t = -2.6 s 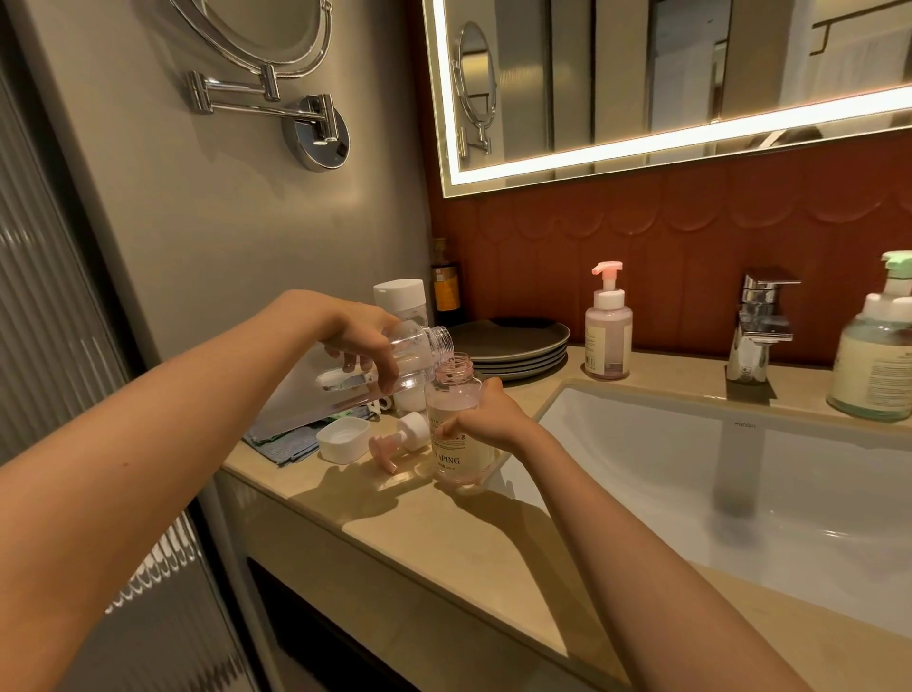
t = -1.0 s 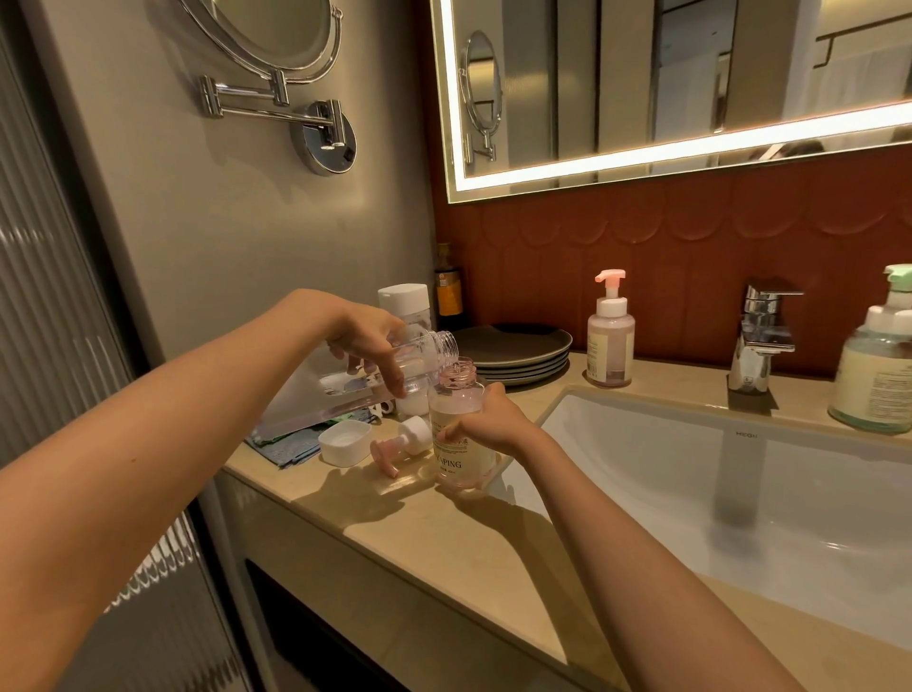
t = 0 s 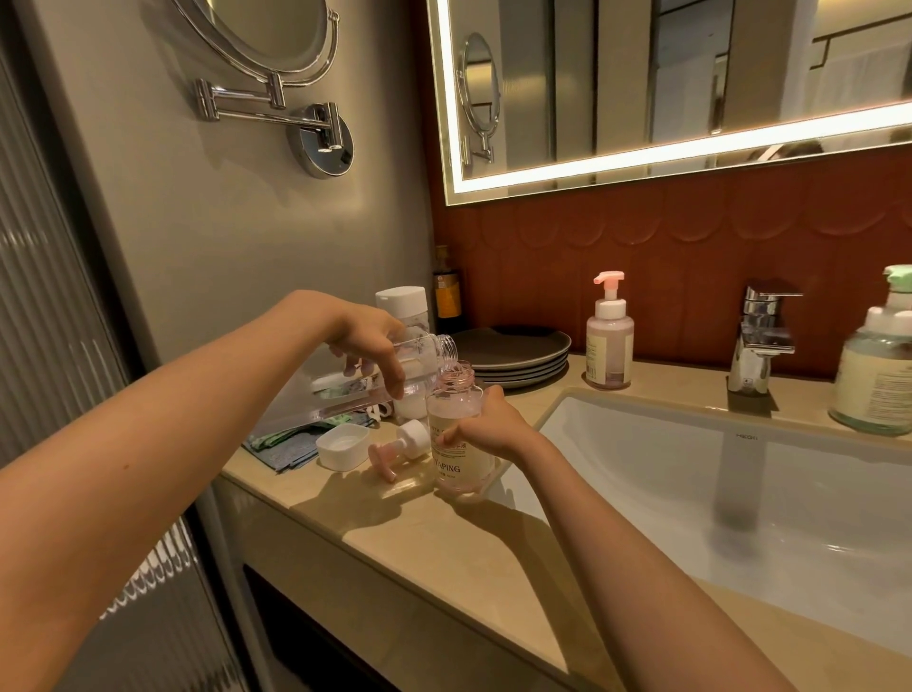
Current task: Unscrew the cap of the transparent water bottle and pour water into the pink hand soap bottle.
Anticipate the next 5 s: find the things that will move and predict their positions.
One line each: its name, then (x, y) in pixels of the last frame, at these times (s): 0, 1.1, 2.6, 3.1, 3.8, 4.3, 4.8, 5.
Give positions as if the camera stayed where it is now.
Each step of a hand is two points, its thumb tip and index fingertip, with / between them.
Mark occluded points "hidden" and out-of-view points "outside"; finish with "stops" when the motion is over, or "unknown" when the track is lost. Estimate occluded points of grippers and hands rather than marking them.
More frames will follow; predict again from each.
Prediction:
right hand: (444, 439)/(484, 394) (443, 439)/(479, 394) (444, 440)/(483, 395) (440, 439)/(477, 393) (438, 442)/(463, 397) stops

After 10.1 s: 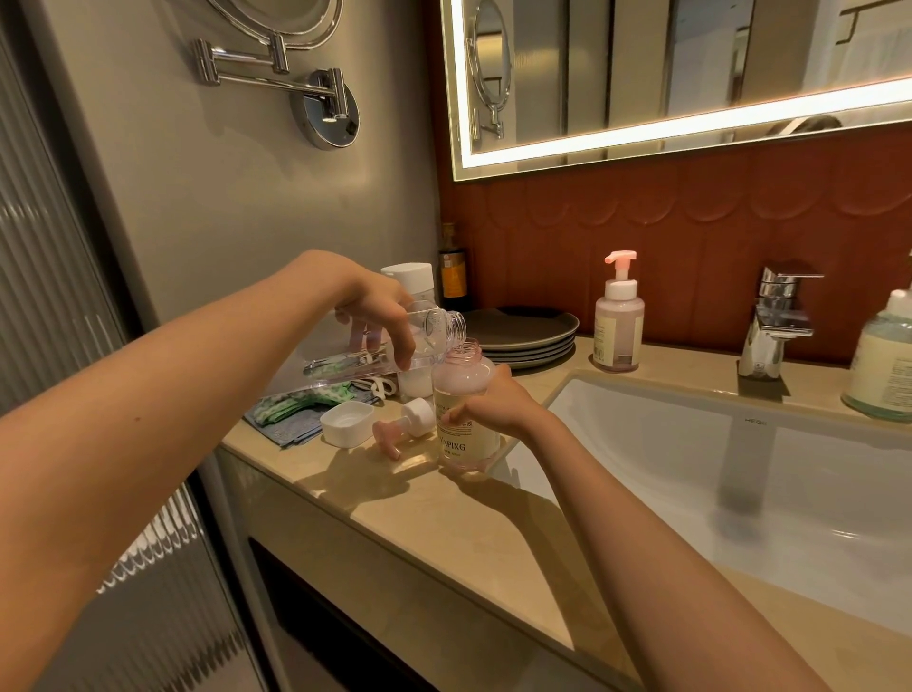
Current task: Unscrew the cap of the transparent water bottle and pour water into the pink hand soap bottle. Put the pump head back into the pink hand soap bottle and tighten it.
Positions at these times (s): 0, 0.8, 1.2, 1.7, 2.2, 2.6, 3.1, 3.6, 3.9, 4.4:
transparent water bottle: (353, 348) (353, 348) (353, 347) (353, 348) (356, 387) (349, 404) (400, 418) (412, 417) stops
left hand: (404, 368)/(403, 344) (404, 366)/(401, 344) (404, 367)/(401, 344) (406, 366)/(403, 344) (410, 387)/(408, 353) (389, 392)/(374, 343) (434, 399)/(410, 339) (398, 460)/(382, 348) (384, 406)/(388, 387) (436, 423)/(411, 414)
right hand: (438, 424)/(470, 376) (441, 421)/(474, 377) (439, 422)/(473, 376) (436, 423)/(469, 374) (438, 421)/(463, 375) (439, 413)/(493, 375) (473, 406)/(477, 382) (469, 421)/(481, 398) (448, 412)/(485, 372) (442, 400)/(474, 365)

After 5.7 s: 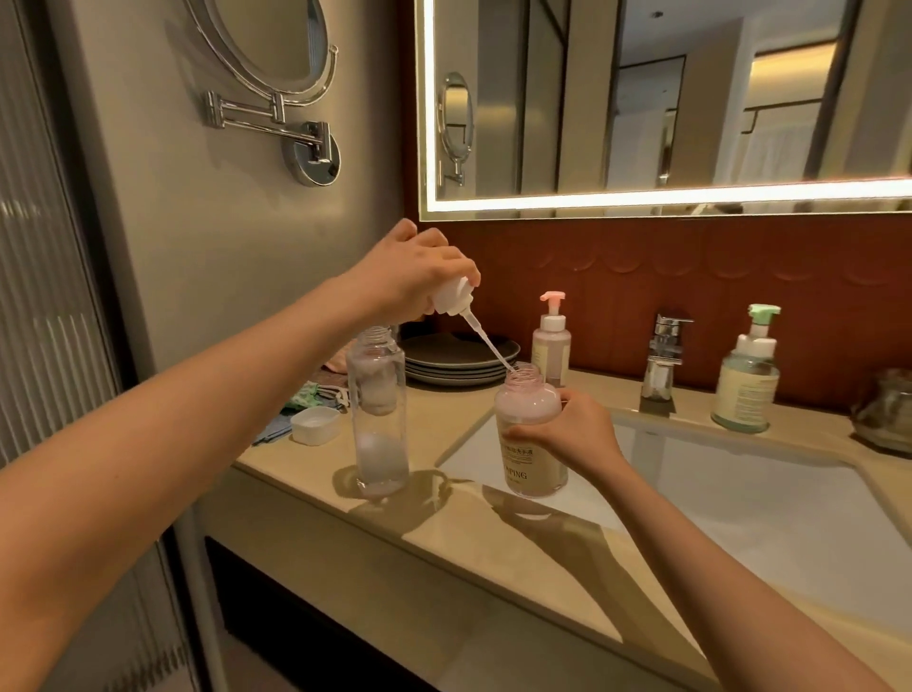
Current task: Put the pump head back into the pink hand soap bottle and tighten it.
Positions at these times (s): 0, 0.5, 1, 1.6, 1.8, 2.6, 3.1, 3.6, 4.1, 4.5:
pink hand soap bottle: (530, 434) (549, 463) (545, 462) (540, 466) stops
pink and white pump head: (447, 291) (499, 306) (551, 379) (544, 382) stops
left hand: (437, 298)/(479, 266) (486, 316)/(539, 294) (547, 386)/(596, 381) (515, 406)/(517, 393) (567, 386)/(536, 372) (559, 389)/(539, 358) (571, 390)/(558, 376) (588, 378)/(554, 368) (555, 395)/(546, 364) (551, 397)/(557, 370)
right hand: (502, 428)/(529, 397) (518, 450)/(549, 417) (522, 454)/(550, 421) (518, 454)/(560, 412) (518, 455)/(561, 416) (523, 462)/(565, 421) (520, 462)/(563, 425) stops

